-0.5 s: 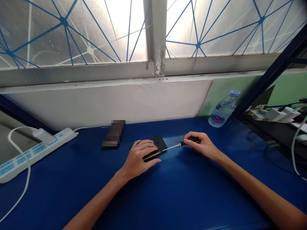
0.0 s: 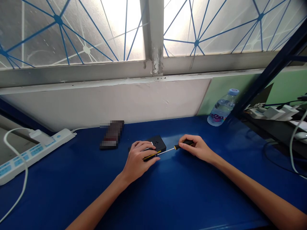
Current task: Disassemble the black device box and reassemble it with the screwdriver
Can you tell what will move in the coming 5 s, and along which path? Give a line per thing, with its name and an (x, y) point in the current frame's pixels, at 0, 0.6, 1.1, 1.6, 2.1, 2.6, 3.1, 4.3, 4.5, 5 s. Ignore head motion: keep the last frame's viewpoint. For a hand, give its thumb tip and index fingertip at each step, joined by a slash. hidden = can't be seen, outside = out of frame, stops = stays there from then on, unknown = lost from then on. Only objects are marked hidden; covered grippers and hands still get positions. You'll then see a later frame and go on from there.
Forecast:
black and yellow screwdriver: (176, 148) (176, 147) (176, 148) (176, 149) (176, 149) (176, 150) (176, 149) (181, 138) stops
left hand: (158, 157)/(158, 155) (157, 156)/(159, 156) (157, 157)/(160, 158) (158, 159)/(160, 160) (158, 159)/(160, 160) (159, 161)/(158, 162) (160, 162)/(158, 162) (146, 145)/(150, 144) (146, 144)/(148, 145) (147, 145)/(148, 146)
right hand: (179, 144)/(180, 147) (179, 144)/(181, 147) (179, 145)/(180, 147) (179, 146)/(180, 146) (179, 146)/(180, 146) (179, 147)/(180, 147) (179, 147)/(179, 147) (184, 135)/(186, 137) stops

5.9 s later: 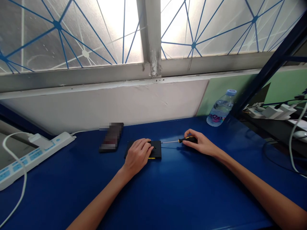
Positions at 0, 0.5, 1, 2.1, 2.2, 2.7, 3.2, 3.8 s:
black and yellow screwdriver: (179, 141) (179, 139) (177, 137) (174, 137) stops
left hand: (151, 147)/(152, 148) (152, 146)/(151, 148) (150, 142)/(150, 144) (149, 144)/(150, 144) (149, 144)/(150, 144) (149, 143)/(150, 143) stops
right hand: (184, 141)/(186, 141) (182, 136)/(186, 140) (180, 135)/(184, 140) (180, 137)/(181, 134) (180, 136)/(182, 134) (180, 138)/(181, 135) (179, 134)/(180, 137) (179, 135)/(181, 139)

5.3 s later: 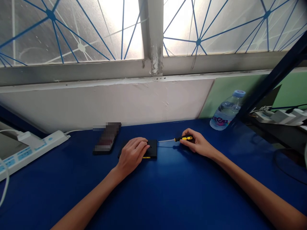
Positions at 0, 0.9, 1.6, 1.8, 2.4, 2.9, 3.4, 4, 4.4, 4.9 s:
black and yellow screwdriver: (175, 139) (175, 140) (175, 140) (175, 141) (173, 139) (173, 138) (176, 140) (176, 142) (178, 137) (169, 148)
right hand: (181, 141)/(183, 139) (181, 139)/(182, 143) (181, 140)/(183, 142) (181, 140)/(184, 144) (180, 141)/(180, 140) (178, 140)/(179, 136) (182, 141)/(182, 138) (182, 138)/(184, 145) (184, 135)/(184, 141) (175, 145)/(176, 149)

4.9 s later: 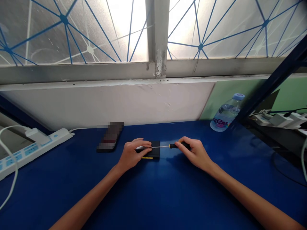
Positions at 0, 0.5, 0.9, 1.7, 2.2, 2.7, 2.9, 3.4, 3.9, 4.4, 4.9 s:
black device box: (142, 151) (142, 151) (142, 152) (142, 150) (139, 146) (139, 145) (139, 145) (140, 148) (140, 148) (140, 143) (140, 143)
black and yellow screwdriver: (170, 146) (170, 146) (170, 146) (179, 143) (180, 143) (179, 144) (178, 144) (177, 146) (177, 147) (176, 143) (176, 145)
left hand: (151, 149)/(152, 147) (151, 148)/(153, 147) (152, 148)/(154, 147) (156, 158)/(157, 143) (154, 152)/(154, 142) (154, 151)/(152, 140) (154, 151)/(153, 140) (155, 153)/(153, 143) (155, 154)/(154, 143) (156, 149)/(155, 138) (156, 149)/(155, 138)
right hand: (177, 144)/(177, 148) (177, 144)/(177, 148) (177, 144)/(177, 148) (185, 138)/(186, 144) (186, 137)/(188, 144) (186, 138)/(187, 144) (185, 138)/(187, 145) (183, 146)/(184, 143) (183, 142)/(187, 149) (181, 143)/(183, 144) (180, 146)/(183, 144)

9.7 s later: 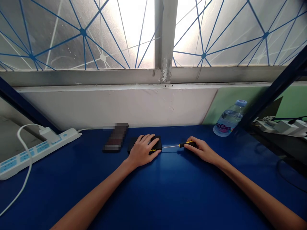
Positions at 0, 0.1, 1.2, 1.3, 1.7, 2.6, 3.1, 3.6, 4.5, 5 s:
left hand: (160, 150)/(160, 139) (160, 150)/(160, 139) (159, 150)/(159, 139) (160, 150)/(159, 139) (160, 151)/(159, 140) (160, 150)/(159, 139) (159, 152)/(159, 141) (162, 156)/(163, 142) stops
right hand: (186, 145)/(188, 147) (185, 145)/(188, 150) (186, 149)/(187, 145) (186, 149)/(187, 145) (185, 148)/(187, 145) (186, 147)/(188, 144) (186, 146)/(188, 150) (188, 141)/(190, 148) stops

